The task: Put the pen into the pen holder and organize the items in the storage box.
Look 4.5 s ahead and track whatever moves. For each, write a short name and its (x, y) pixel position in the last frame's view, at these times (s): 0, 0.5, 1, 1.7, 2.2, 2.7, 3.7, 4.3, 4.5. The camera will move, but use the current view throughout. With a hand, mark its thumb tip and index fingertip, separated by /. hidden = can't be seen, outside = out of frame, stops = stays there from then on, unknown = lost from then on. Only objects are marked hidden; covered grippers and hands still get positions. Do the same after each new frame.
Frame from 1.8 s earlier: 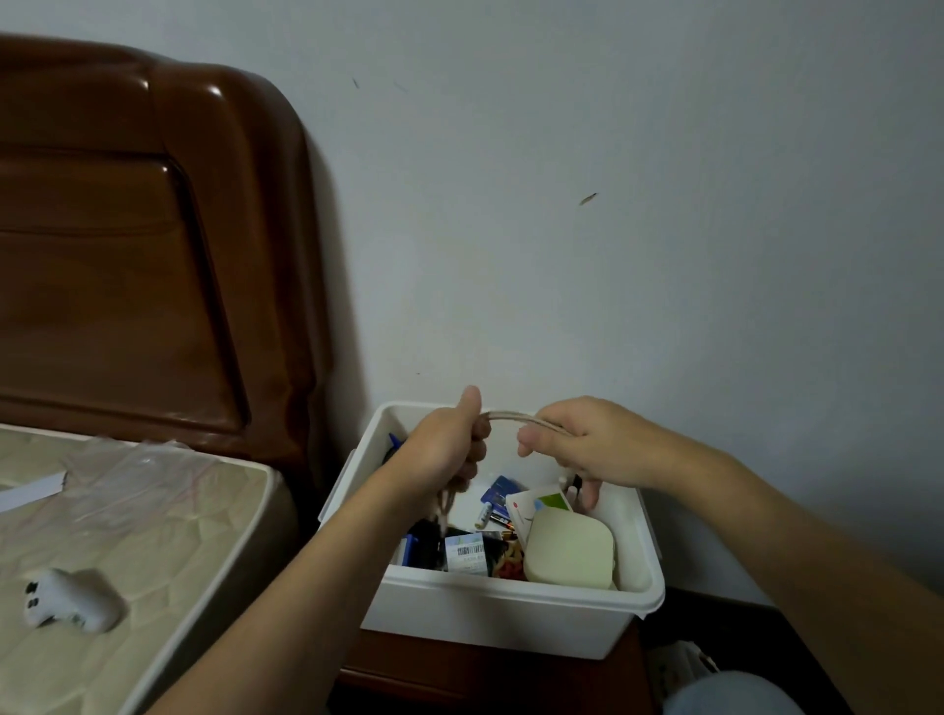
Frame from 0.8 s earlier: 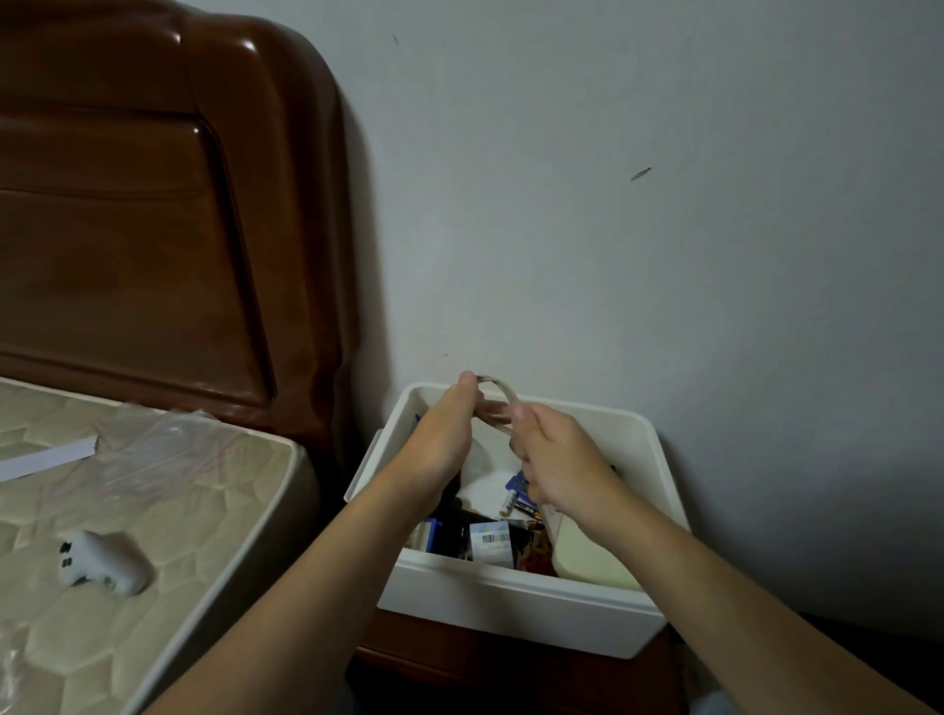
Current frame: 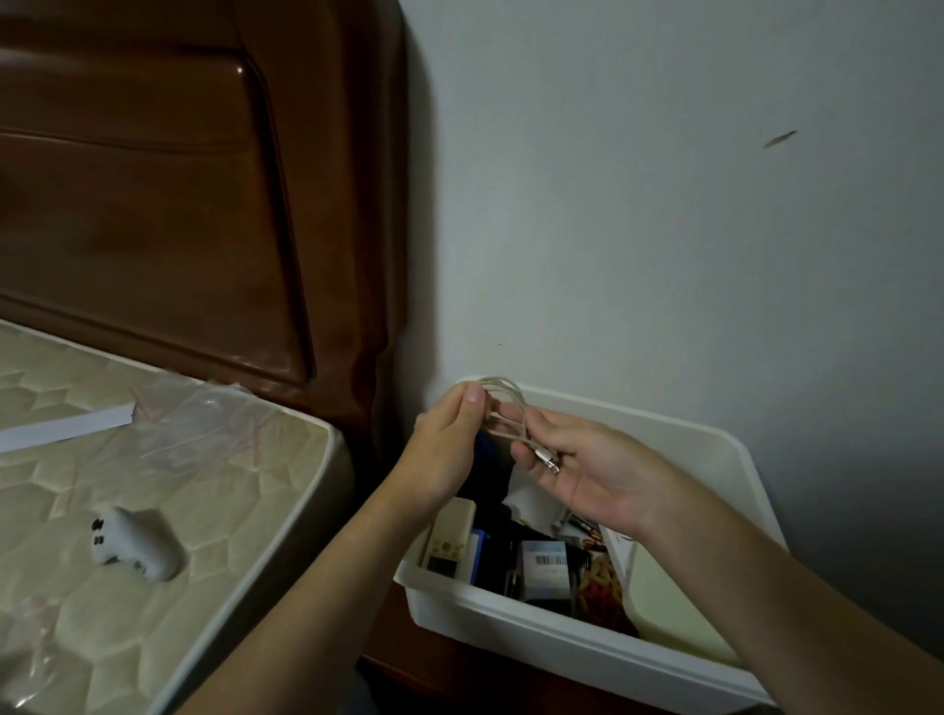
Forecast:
coiled white cable: (507, 414) (515, 403) (492, 455) (485, 448) (512, 456) stops
long black pen-like stick: hidden hidden hidden hidden hidden hidden (518, 399) (512, 422) (516, 423)
left hand: (477, 384)/(503, 411) (433, 419)/(429, 402) (439, 427)/(437, 417) (439, 424)/(439, 415) (439, 427)/(437, 425) stops
right hand: (522, 415)/(497, 411) (535, 406)/(532, 400) (503, 444)/(500, 443) (481, 453)/(495, 447) (547, 491)/(548, 496) (523, 541)/(533, 523) (514, 398)/(521, 400) (519, 412)/(521, 434) (519, 421)/(528, 428)

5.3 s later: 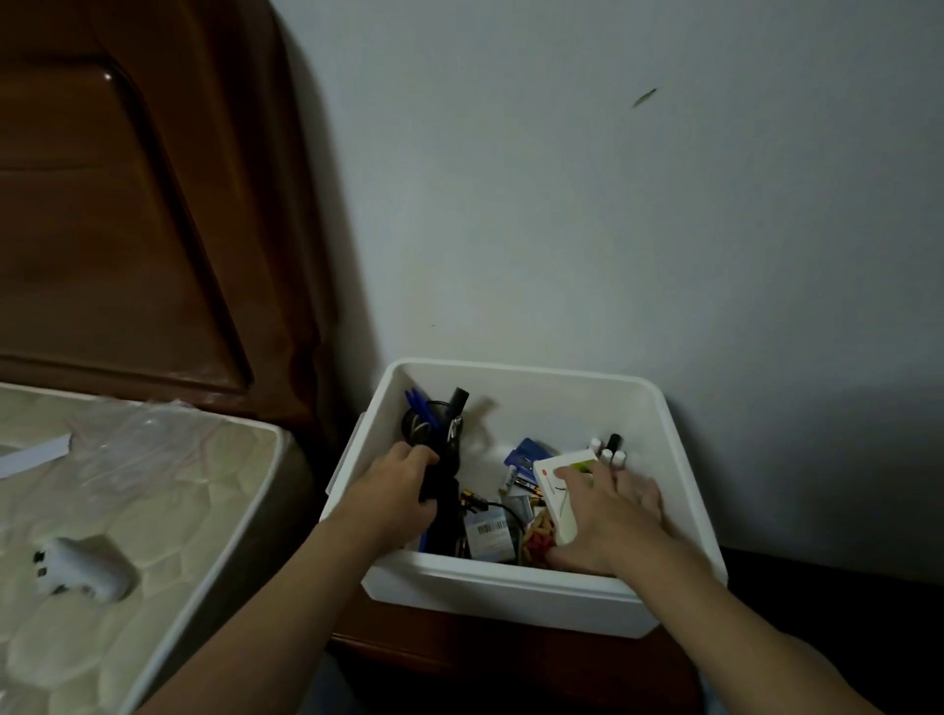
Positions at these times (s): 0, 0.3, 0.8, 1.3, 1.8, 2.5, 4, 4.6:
pale green rounded case: (590, 534) (591, 530) (586, 517) (589, 492) (579, 478) (588, 504) (531, 554) (531, 554)
white and green medicine box: (565, 484) (565, 484) (565, 484) (565, 484) (565, 484) (565, 484) (610, 527) (612, 498)
white remote control: hidden hidden hidden hidden hidden hidden (433, 503) (442, 480)
left hand: (437, 498)/(441, 449) (432, 537)/(424, 471) (432, 523)/(430, 487) (435, 530)/(438, 500) (432, 525)/(441, 497) (439, 531)/(451, 467) (458, 536)/(443, 489) (457, 503)/(454, 475)
right hand: (543, 556)/(557, 468) (550, 551)/(559, 464) (548, 551)/(569, 458) (540, 527)/(550, 436) (540, 512)/(570, 461) (549, 527)/(571, 462) (562, 505)/(582, 451) (601, 564)/(577, 454)

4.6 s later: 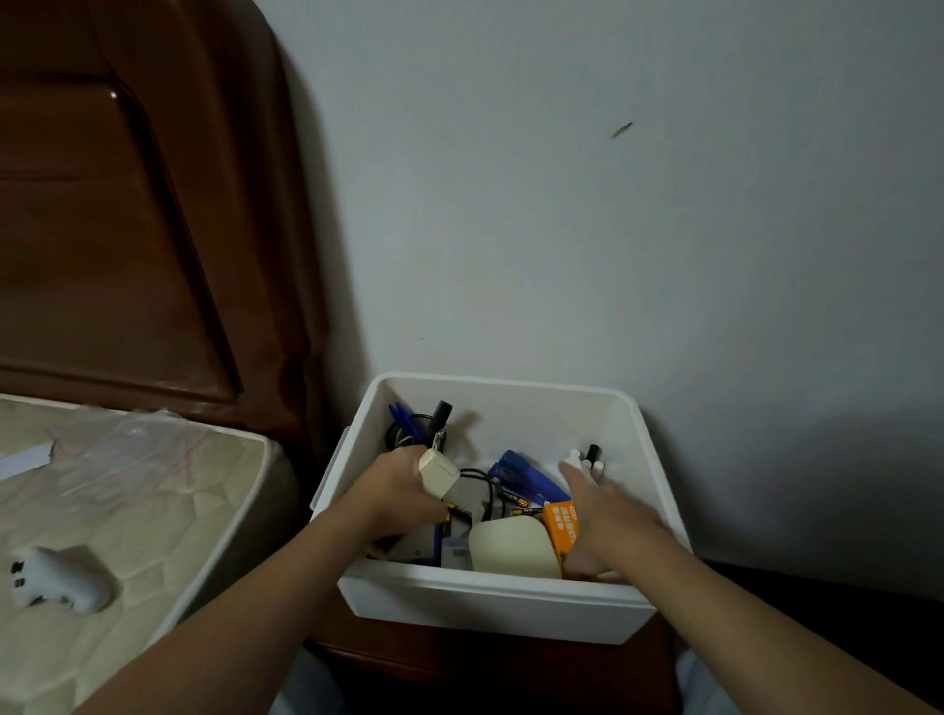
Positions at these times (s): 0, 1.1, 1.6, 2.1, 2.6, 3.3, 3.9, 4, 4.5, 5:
white and green medicine box: (593, 506) (624, 535) (654, 449) (688, 436) (553, 468) (487, 492) (512, 473) (516, 471) (489, 443) (484, 445)
orange carton: (565, 528) (586, 536) (603, 450) (636, 429) (535, 410) (410, 427) (446, 429) (462, 443) (508, 465) (524, 458)
white remote control: (429, 486) (430, 487) (496, 501) (586, 532) (615, 530) stops
blue-edged card holder: (434, 543) (470, 526) (536, 536) (612, 565) (543, 550) stops
left hand: (443, 510)/(440, 482) (468, 477)/(456, 468) (530, 494)/(510, 483) (604, 517)/(555, 508) (504, 475)/(500, 432) (395, 431)/(375, 425) (450, 463)/(412, 453) (460, 484)/(426, 470) (507, 523)/(489, 459) (513, 545)/(481, 420)
right hand: (582, 570)/(560, 463) (582, 555)/(574, 486) (599, 464)/(609, 421) (627, 441)/(646, 394) (551, 416)/(561, 398) (498, 485)/(544, 417) (526, 455)/(532, 449) (518, 453)/(526, 441) (489, 461)/(496, 425) (525, 433)/(496, 428)

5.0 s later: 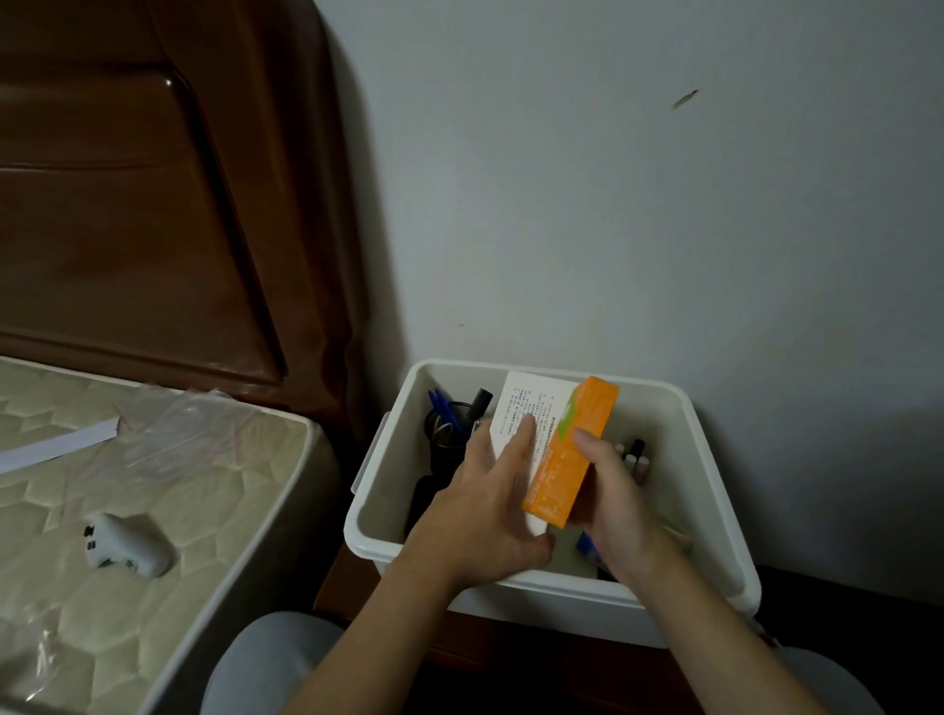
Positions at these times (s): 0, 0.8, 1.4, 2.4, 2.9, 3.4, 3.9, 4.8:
white and green medicine box: (527, 436) (489, 420) (491, 423) (500, 418) (506, 419) (508, 414) (359, 389) (365, 389)
orange carton: (569, 451) (562, 462) (509, 461) (523, 454) (528, 460) (528, 463) (396, 414) (402, 417)
black pouch: (425, 503) (425, 503) (425, 503) (425, 503) (425, 503) (425, 503) (433, 524) (438, 544)
left hand: (556, 540)/(524, 410) (472, 458)/(500, 415) (495, 454)/(519, 444) (492, 419)/(526, 435) (499, 425)/(521, 430) (519, 450)/(517, 423) (403, 429)/(358, 399) (410, 431)/(361, 399)
right hand: (571, 425)/(539, 419) (591, 424)/(557, 425) (523, 462)/(548, 417) (510, 493)/(526, 415) (522, 502)/(520, 421) (530, 445)/(548, 424) (460, 510)/(443, 499) (457, 539)/(415, 513)

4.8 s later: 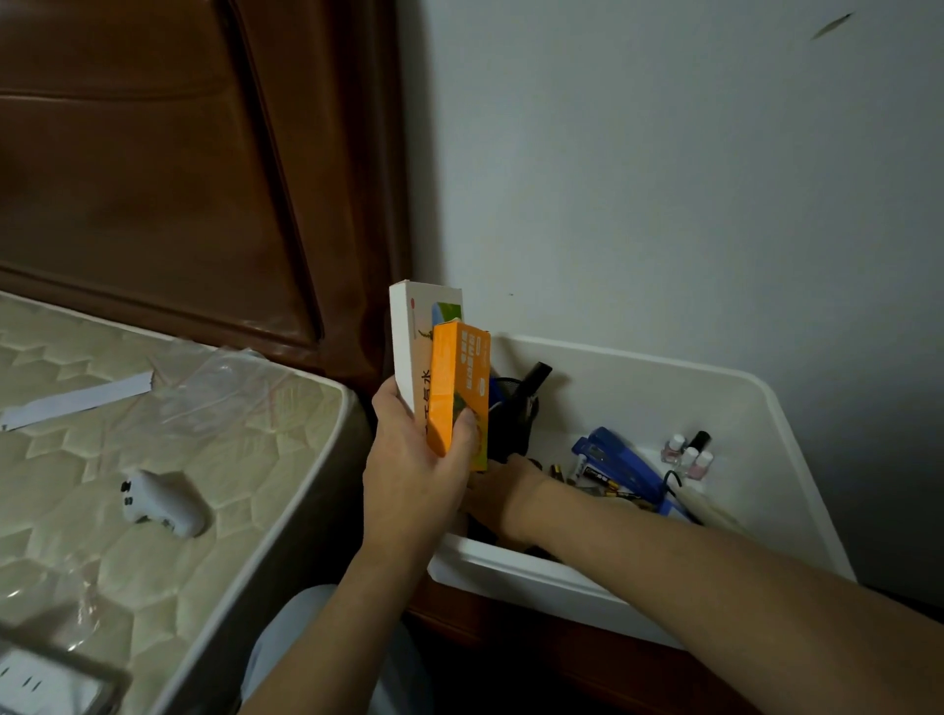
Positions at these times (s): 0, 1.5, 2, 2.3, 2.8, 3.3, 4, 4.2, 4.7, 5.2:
white and green medicine box: (420, 361) (409, 365) (409, 365) (408, 364) (451, 356) (487, 382) (508, 390) (504, 387) (489, 411) (484, 423)
orange carton: (460, 395) (453, 392) (452, 393) (452, 392) (473, 398) (497, 421) (508, 461) (512, 454) (512, 437) (509, 442)
black pouch: (487, 531) (506, 520) (502, 515) (501, 525) (515, 538) (515, 510) (532, 531) stops
left hand: (470, 411)/(415, 372) (461, 405)/(407, 376) (463, 405)/(406, 375) (461, 405)/(406, 379) (483, 420)/(432, 363) (497, 456)/(444, 370) (502, 437)/(479, 397) (482, 440)/(476, 399) (475, 424)/(466, 409) (472, 416)/(467, 356)
right hand: (502, 524)/(457, 492) (480, 468)/(492, 466) (486, 456)/(505, 441) (477, 487)/(482, 487) (491, 533)/(489, 519) (514, 536)/(494, 516) (480, 419)/(520, 342) (488, 418)/(512, 335) (498, 409)/(499, 384) (502, 402)/(497, 403)

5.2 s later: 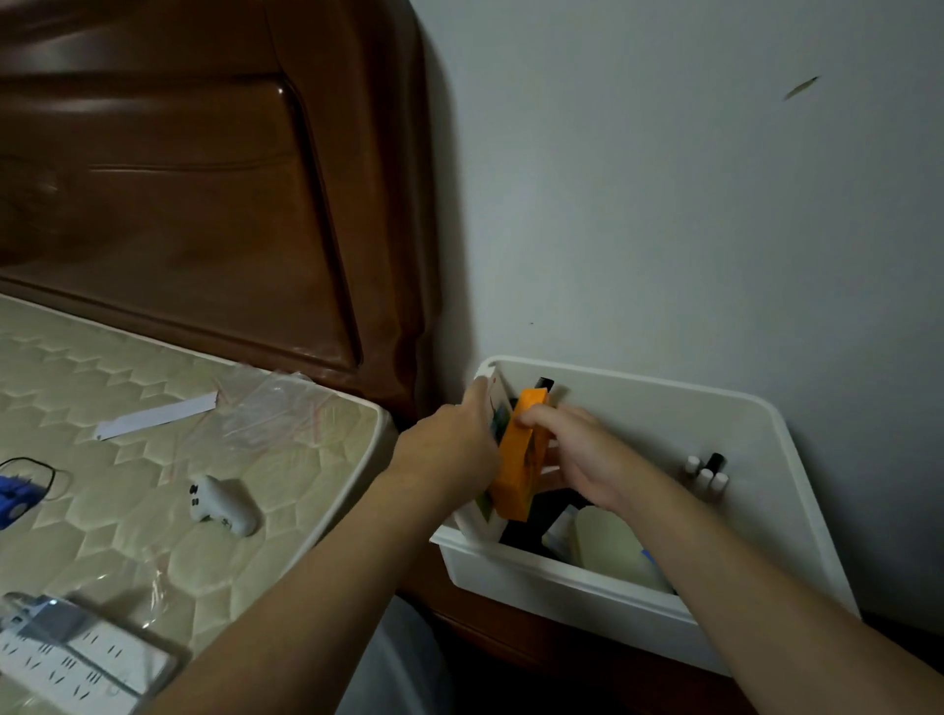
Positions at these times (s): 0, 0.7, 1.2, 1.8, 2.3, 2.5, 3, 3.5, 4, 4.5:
white and green medicine box: (490, 431) (489, 417) (496, 420) (477, 464) stops
orange carton: (521, 454) (550, 461) (534, 493) (509, 495) (492, 498) stops
blue-edged card holder: (672, 527) (672, 527) (672, 527) (672, 527) (672, 527) (672, 527) (672, 527) (672, 527) (672, 527) (694, 561)
black pouch: (535, 526) (535, 526) (535, 526) (535, 526) (535, 526) (514, 535) (511, 525) (516, 540) (537, 493) (539, 495)
left hand: (485, 429)/(482, 377) (491, 450)/(486, 400) (478, 460)/(473, 424) (465, 445)/(439, 413) (458, 439)/(450, 436) (458, 439)/(450, 437) (458, 452)/(447, 438) (457, 448)/(448, 438) (455, 446)/(448, 442) (593, 499)/(583, 456)
right hand: (514, 418)/(511, 420) (547, 425)/(539, 445) (522, 458)/(528, 464) (505, 467)/(510, 471) (493, 483)/(494, 498) (499, 486)/(510, 506) (494, 542)/(518, 535) (528, 554)/(487, 537) (514, 544)/(502, 549) (667, 538)/(659, 478)

